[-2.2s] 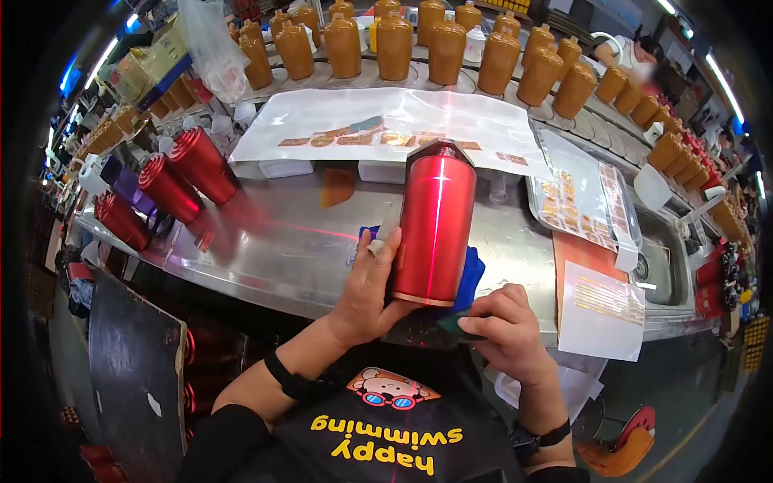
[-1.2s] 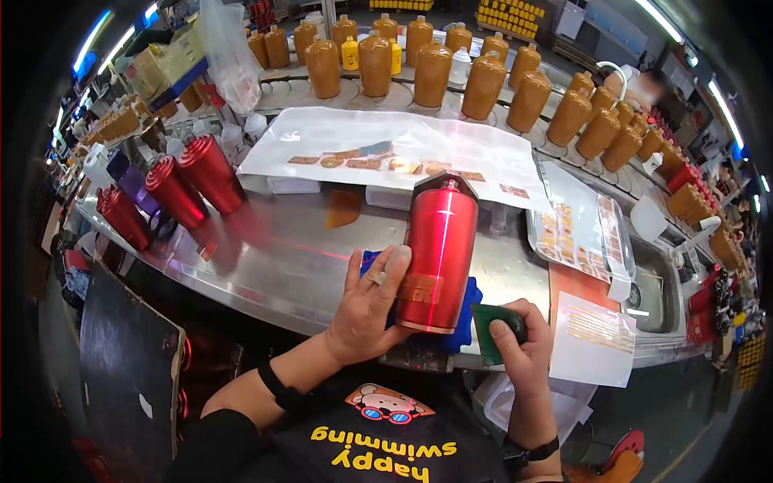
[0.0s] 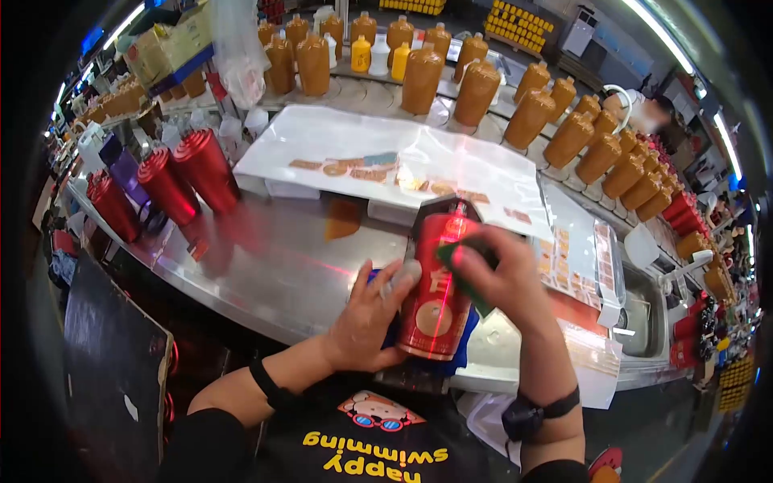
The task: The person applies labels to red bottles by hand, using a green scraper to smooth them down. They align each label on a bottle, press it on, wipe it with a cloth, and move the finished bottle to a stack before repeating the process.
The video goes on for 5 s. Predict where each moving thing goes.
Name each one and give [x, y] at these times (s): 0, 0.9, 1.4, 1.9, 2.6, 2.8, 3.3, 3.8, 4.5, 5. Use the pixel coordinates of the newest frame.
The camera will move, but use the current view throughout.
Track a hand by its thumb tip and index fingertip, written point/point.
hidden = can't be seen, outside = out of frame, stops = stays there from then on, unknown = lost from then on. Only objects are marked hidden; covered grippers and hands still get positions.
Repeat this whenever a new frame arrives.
red bottle: [440, 285] [440, 286] [438, 285] [444, 283] [443, 278] [443, 278] [440, 279] [432, 282] [460, 309] [450, 299]
green scraper: [463, 273] [471, 322] [495, 304] hidden hidden hidden hidden hidden hidden hidden
small gold label: [517, 215] [517, 215] [517, 215] [517, 215] [524, 193] [528, 187] [519, 216] [494, 281] [490, 349] [477, 305]
left hand: [411, 345]/[411, 275] [423, 355]/[417, 275] [428, 355]/[412, 272] [428, 355]/[418, 277] [430, 349]/[421, 267] [428, 353]/[420, 267] [426, 353]/[408, 263] [433, 357]/[404, 270] [442, 382]/[428, 297] [461, 302]/[429, 233]
right hand: [460, 257]/[467, 246] [467, 307]/[474, 295] [489, 293]/[497, 283] [582, 272]/[568, 258] [536, 195]/[524, 194] [539, 191]/[536, 187] [542, 181]/[546, 182] [519, 281]/[528, 276] [501, 339]/[515, 325] [468, 288]/[483, 273]

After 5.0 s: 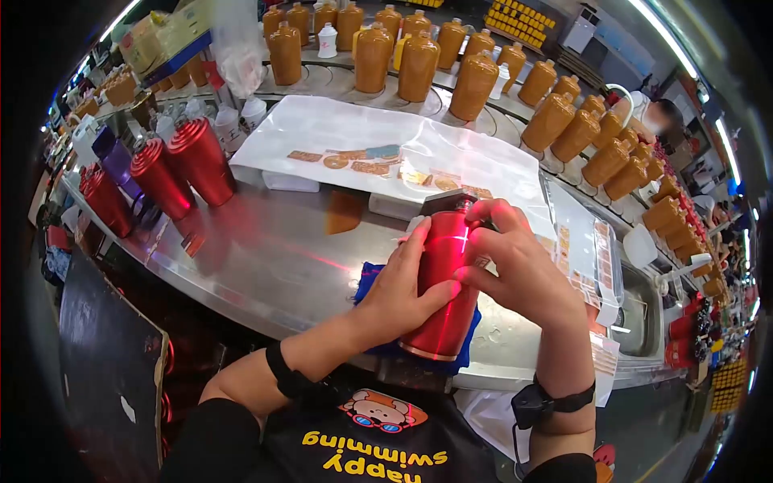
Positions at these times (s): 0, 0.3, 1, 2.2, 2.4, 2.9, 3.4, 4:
red bottle: [444, 285] [442, 275] [441, 272] [439, 271] stops
green scraper: hidden hidden [487, 255] [482, 258] [480, 253] [491, 252] [469, 323] [459, 325]
small gold label: [473, 287] [466, 267] [459, 255] [455, 252] [452, 245] [453, 253] stops
left hand: [456, 287]/[424, 220] [451, 271]/[418, 214] [454, 250]/[419, 203] [450, 258]/[425, 197] [447, 255]/[422, 195] [448, 230]/[429, 198] [447, 248]/[422, 197] [447, 250]/[421, 199]
right hand: [463, 272]/[477, 258] [467, 260]/[478, 251] [457, 254]/[485, 218] [453, 260]/[483, 216] [453, 256]/[480, 215] [476, 245]/[488, 218] [473, 314]/[476, 287] [466, 312]/[471, 287]

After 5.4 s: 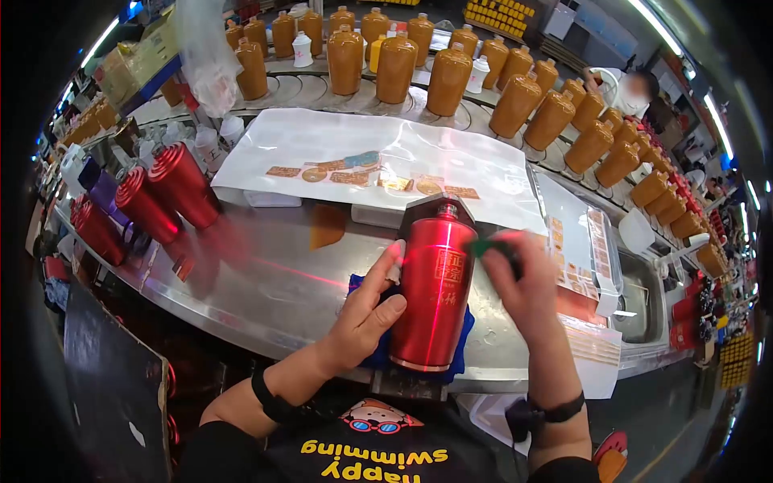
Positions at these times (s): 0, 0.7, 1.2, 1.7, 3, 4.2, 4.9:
red bottle: [434, 291] [430, 287] [443, 305] [122, 464] hidden hidden hidden
red bottle: [99, 231] [99, 231] [99, 231] [99, 231] [99, 231] [277, 284] [438, 287]
green scraper: [493, 251] [435, 316] [508, 289] [365, 386] [243, 341] hidden hidden
small gold label: [449, 275] [446, 264] [258, 382] [108, 452] hidden hidden hidden
left hand: [403, 301]/[396, 245] [421, 203]/[439, 213] [464, 225]/[466, 232] unknown
right hand: [483, 257]/[489, 239] [434, 322]/[423, 306] [501, 294]/[496, 275] [351, 384]/[323, 347] [236, 337]/[218, 296] [395, 398]/[393, 349] [440, 364]/[479, 305]

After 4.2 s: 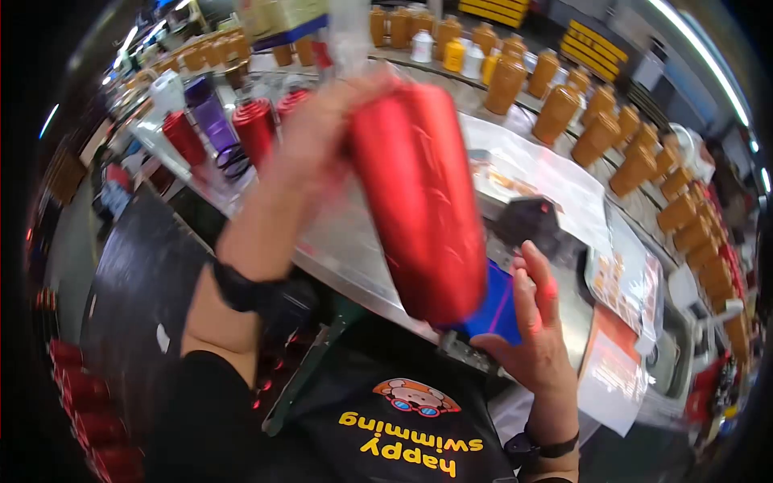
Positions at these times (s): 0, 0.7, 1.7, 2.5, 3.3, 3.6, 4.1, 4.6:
red bottle: [419, 203] [517, 270] [513, 270] [500, 275] [528, 267] [527, 278] [527, 278] [521, 268]
large gold character label: hidden hidden [620, 261] [630, 249] [637, 223] [592, 238] [586, 286] [538, 262]
left hand: [382, 71]/[397, 81] [531, 189]/[541, 205] [524, 281]/[499, 228] [500, 294]/[482, 230] [524, 249]/[522, 234] [566, 227]/[575, 234] [570, 268]/[578, 235] [519, 243]/[506, 221]
right hand: [472, 343]/[506, 272] [505, 336]/[554, 283] [629, 264]/[621, 254] [633, 245]/[640, 237] [642, 221]/[646, 221] [611, 252]/[615, 252] [598, 283]/[611, 273] [554, 243]/[561, 241]

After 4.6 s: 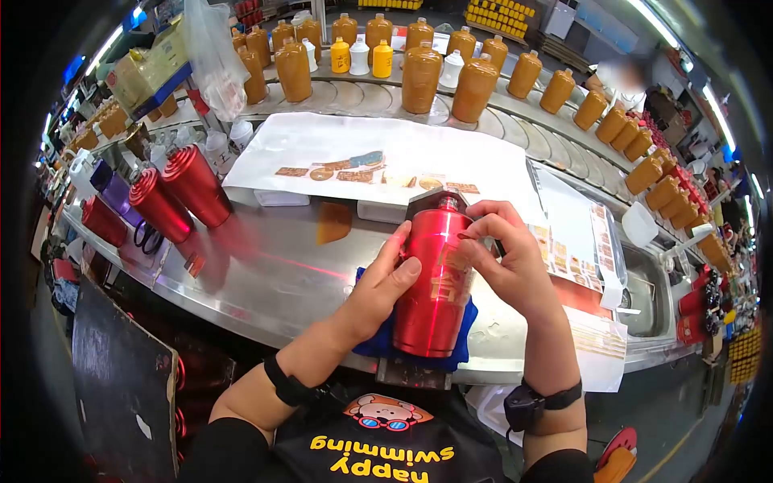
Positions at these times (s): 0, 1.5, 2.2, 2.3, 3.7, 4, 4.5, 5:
green scraper: hidden [484, 234] [481, 276] [481, 275] [477, 278] [478, 278] [479, 278] [505, 282]
large gold character label: [448, 273] [449, 261] [449, 255] [450, 255] [449, 253] [449, 253] [452, 255] [443, 250]
left hand: [419, 260]/[410, 230] [436, 266]/[412, 220] [437, 259]/[413, 216] [439, 255]/[413, 214] [445, 236]/[420, 200] [443, 228]/[427, 201] [458, 263]/[458, 208] [445, 246]/[425, 186]
right hand: [462, 247]/[470, 241] [457, 229]/[463, 224] [468, 267]/[473, 238] [467, 266]/[472, 238] [455, 273]/[472, 235] unknown

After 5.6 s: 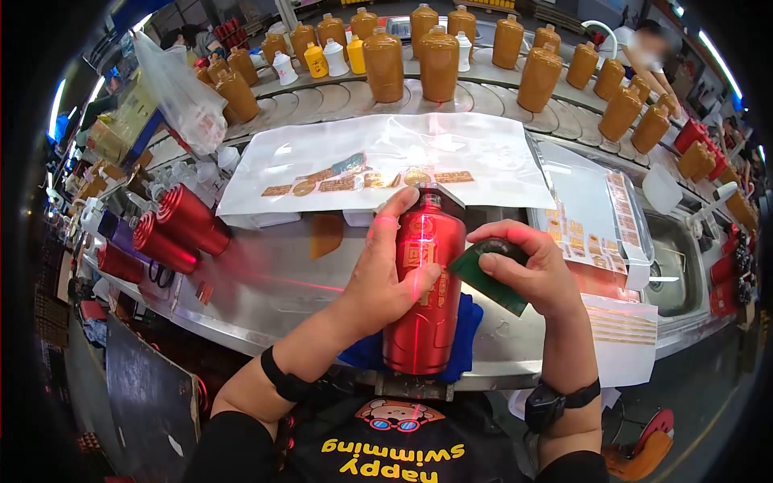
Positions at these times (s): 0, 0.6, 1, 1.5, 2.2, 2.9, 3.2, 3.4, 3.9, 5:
red bottle: [424, 291] [425, 289] [426, 288] [422, 291] [423, 292] [412, 290] [407, 287] [403, 287] [401, 290] [401, 294]
green scraper: [490, 274] [485, 295] [487, 301] [490, 304] [477, 304] [488, 225] [433, 264] [403, 256] [470, 296] [507, 265]
large gold character label: [420, 258] [422, 257] [422, 258] [422, 259] [423, 261] [412, 257] [411, 260] [409, 269] [410, 258] [417, 264]
left hand: [433, 267]/[408, 195] [442, 273]/[414, 190] [441, 281]/[400, 202] [418, 283]/[393, 215] [421, 295]/[386, 212] [415, 349]/[438, 279] [391, 246]/[382, 189] [399, 352]/[363, 260] [403, 341]/[409, 260] [401, 361]/[403, 280]
right hand: [483, 263]/[472, 240] [482, 278]/[476, 259] [487, 281]/[482, 266] [492, 285]/[489, 269] [482, 285]/[480, 277] [482, 213]/[487, 199] [427, 261]/[429, 242] [401, 265]/[398, 243] [462, 294]/[463, 277] [505, 254]/[508, 242]

